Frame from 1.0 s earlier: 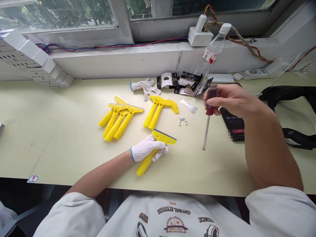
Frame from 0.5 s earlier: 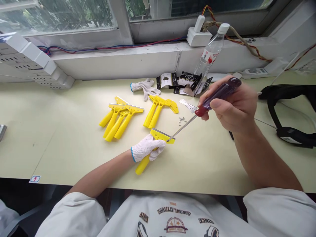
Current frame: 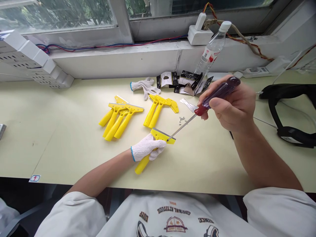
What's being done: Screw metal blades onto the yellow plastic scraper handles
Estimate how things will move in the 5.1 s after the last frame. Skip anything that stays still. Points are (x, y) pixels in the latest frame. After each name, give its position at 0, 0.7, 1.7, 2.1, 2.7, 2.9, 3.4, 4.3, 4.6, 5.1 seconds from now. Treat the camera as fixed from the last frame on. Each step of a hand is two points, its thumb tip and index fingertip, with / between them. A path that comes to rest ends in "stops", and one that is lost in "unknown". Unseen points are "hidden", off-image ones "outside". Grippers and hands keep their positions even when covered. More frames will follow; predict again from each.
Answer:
screwdriver with red and purple handle: (203, 109) (204, 111) (198, 125) (199, 127) (200, 121) (203, 122) (201, 127) (200, 125) (202, 126) (202, 119)
left hand: (168, 144)/(158, 150) (168, 145)/(159, 150) (166, 141)/(164, 148) (164, 138)/(166, 148) (165, 139)/(166, 149) (165, 140)/(166, 150) (164, 138)/(166, 148) stops
right hand: (207, 102)/(209, 95) (210, 106)/(210, 98) (200, 127)/(201, 122) (200, 123)/(208, 127) (208, 125)/(207, 124) (204, 119)/(207, 115) (204, 115)/(231, 124) (213, 122)/(217, 125) (219, 131)/(217, 134) (216, 118)/(210, 106)

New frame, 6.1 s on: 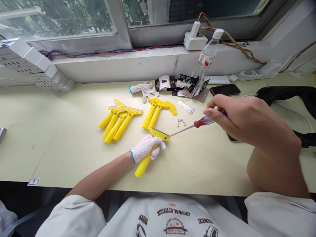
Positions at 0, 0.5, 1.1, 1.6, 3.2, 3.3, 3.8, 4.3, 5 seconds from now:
screwdriver with red and purple handle: (200, 122) (199, 128) (200, 130) (199, 126) hidden (206, 117) (202, 125) (202, 121) (202, 121)
thin metal blade: (161, 132) (161, 132) (161, 132) (160, 132) (162, 132) (161, 132) (164, 136) (165, 136) (166, 137)
left hand: (162, 139)/(164, 150) (162, 139)/(164, 149) (162, 139)/(164, 149) (162, 139)/(163, 149) (162, 140)/(163, 150) (162, 140)/(163, 150) (164, 146)/(165, 153) (164, 147)/(164, 154) (164, 144)/(166, 149)
right hand: (207, 113)/(209, 113) (208, 126)/(213, 124) (203, 129)/(214, 129) (208, 125)/(206, 125) unknown

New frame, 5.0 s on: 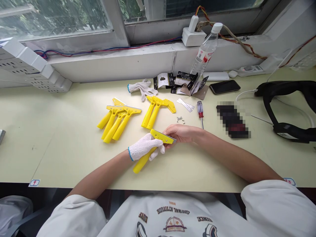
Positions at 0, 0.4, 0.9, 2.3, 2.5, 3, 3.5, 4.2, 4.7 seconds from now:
thin metal blade: (165, 136) (165, 135) (165, 134) (157, 131) (157, 131) (157, 131) (156, 131) stops
left hand: (163, 143)/(166, 148) (163, 143)/(165, 150) (162, 141)/(166, 146) (162, 141)/(162, 147) (161, 140)/(160, 146) (160, 140)/(160, 145) (162, 141)/(160, 146) (163, 140)/(159, 146) (162, 141)/(160, 149)
right hand: (163, 137)/(161, 143) (176, 120)/(176, 121) (183, 118)/(180, 120) (168, 136)/(167, 140) (167, 136)/(166, 140) (164, 138)/(165, 138) (167, 136)/(166, 141) (166, 137)/(163, 142) (166, 138)/(164, 143)

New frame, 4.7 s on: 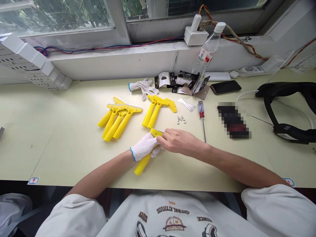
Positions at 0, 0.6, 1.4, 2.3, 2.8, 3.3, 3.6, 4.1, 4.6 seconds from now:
thin metal blade: (159, 132) (164, 134) (166, 136) (167, 134) (171, 132) (169, 129) (166, 118) (186, 104) hidden
left hand: (162, 140)/(160, 148) (162, 141)/(161, 147) (164, 143)/(162, 149) (163, 141)/(166, 139) (162, 139)/(165, 134) (161, 138)/(165, 133) (162, 139)/(166, 136) (161, 139)/(166, 132) (162, 139)/(167, 134)
right hand: (167, 137)/(164, 142) (175, 129)/(172, 128) (182, 119)/(182, 116) (178, 141)/(172, 136) (183, 132)/(184, 131) (177, 128)/(181, 130) (178, 119)/(180, 120) (192, 109)/(194, 107) (174, 130)/(177, 133)

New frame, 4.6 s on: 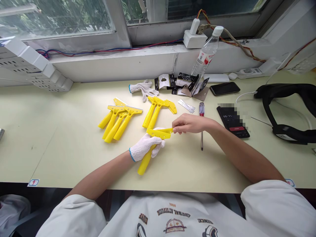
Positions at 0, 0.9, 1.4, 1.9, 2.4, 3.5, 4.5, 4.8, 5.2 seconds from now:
screwdriver with red and purple handle: (202, 115) (202, 115) (202, 115) (202, 115) (202, 115) (202, 115) (200, 118) (207, 98) (206, 103)
yellow plastic scraper handle: (149, 154) (161, 142) (165, 128) (166, 117) (159, 117) (159, 120) stops
yellow plastic scraper with blade: (124, 124) (124, 124) (124, 124) (124, 124) (124, 124) (131, 114) (158, 150) (156, 149) (160, 148)
yellow plastic clamp plate: (165, 130) (176, 105) stops
left hand: (162, 140)/(167, 135) (166, 147)/(171, 129) (167, 148)/(170, 131) (164, 142)/(166, 127) (163, 143)/(163, 126) (133, 117)/(129, 114) (166, 138)/(167, 134) (164, 135)/(165, 133) (170, 135)/(170, 133)
right hand: (174, 131)/(177, 134) (180, 106)/(184, 112) (175, 117)/(181, 119) (177, 105)/(179, 107) (171, 115)/(169, 103) (188, 111)/(193, 111) (196, 108)/(200, 108) (220, 81)/(219, 85) (213, 94)/(214, 94)

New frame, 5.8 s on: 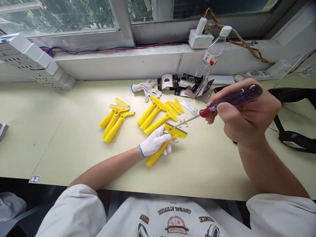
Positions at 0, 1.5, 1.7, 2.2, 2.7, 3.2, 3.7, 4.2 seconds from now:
left hand: (173, 136)/(174, 133) (174, 140)/(175, 138) (173, 140)/(174, 139) stops
right hand: (214, 104)/(215, 101) (192, 102)/(210, 110) (197, 93)/(214, 106) (201, 111)/(207, 109) (202, 92)/(214, 100) (202, 93)/(204, 100) (204, 101)/(202, 103) (209, 108)/(203, 107)

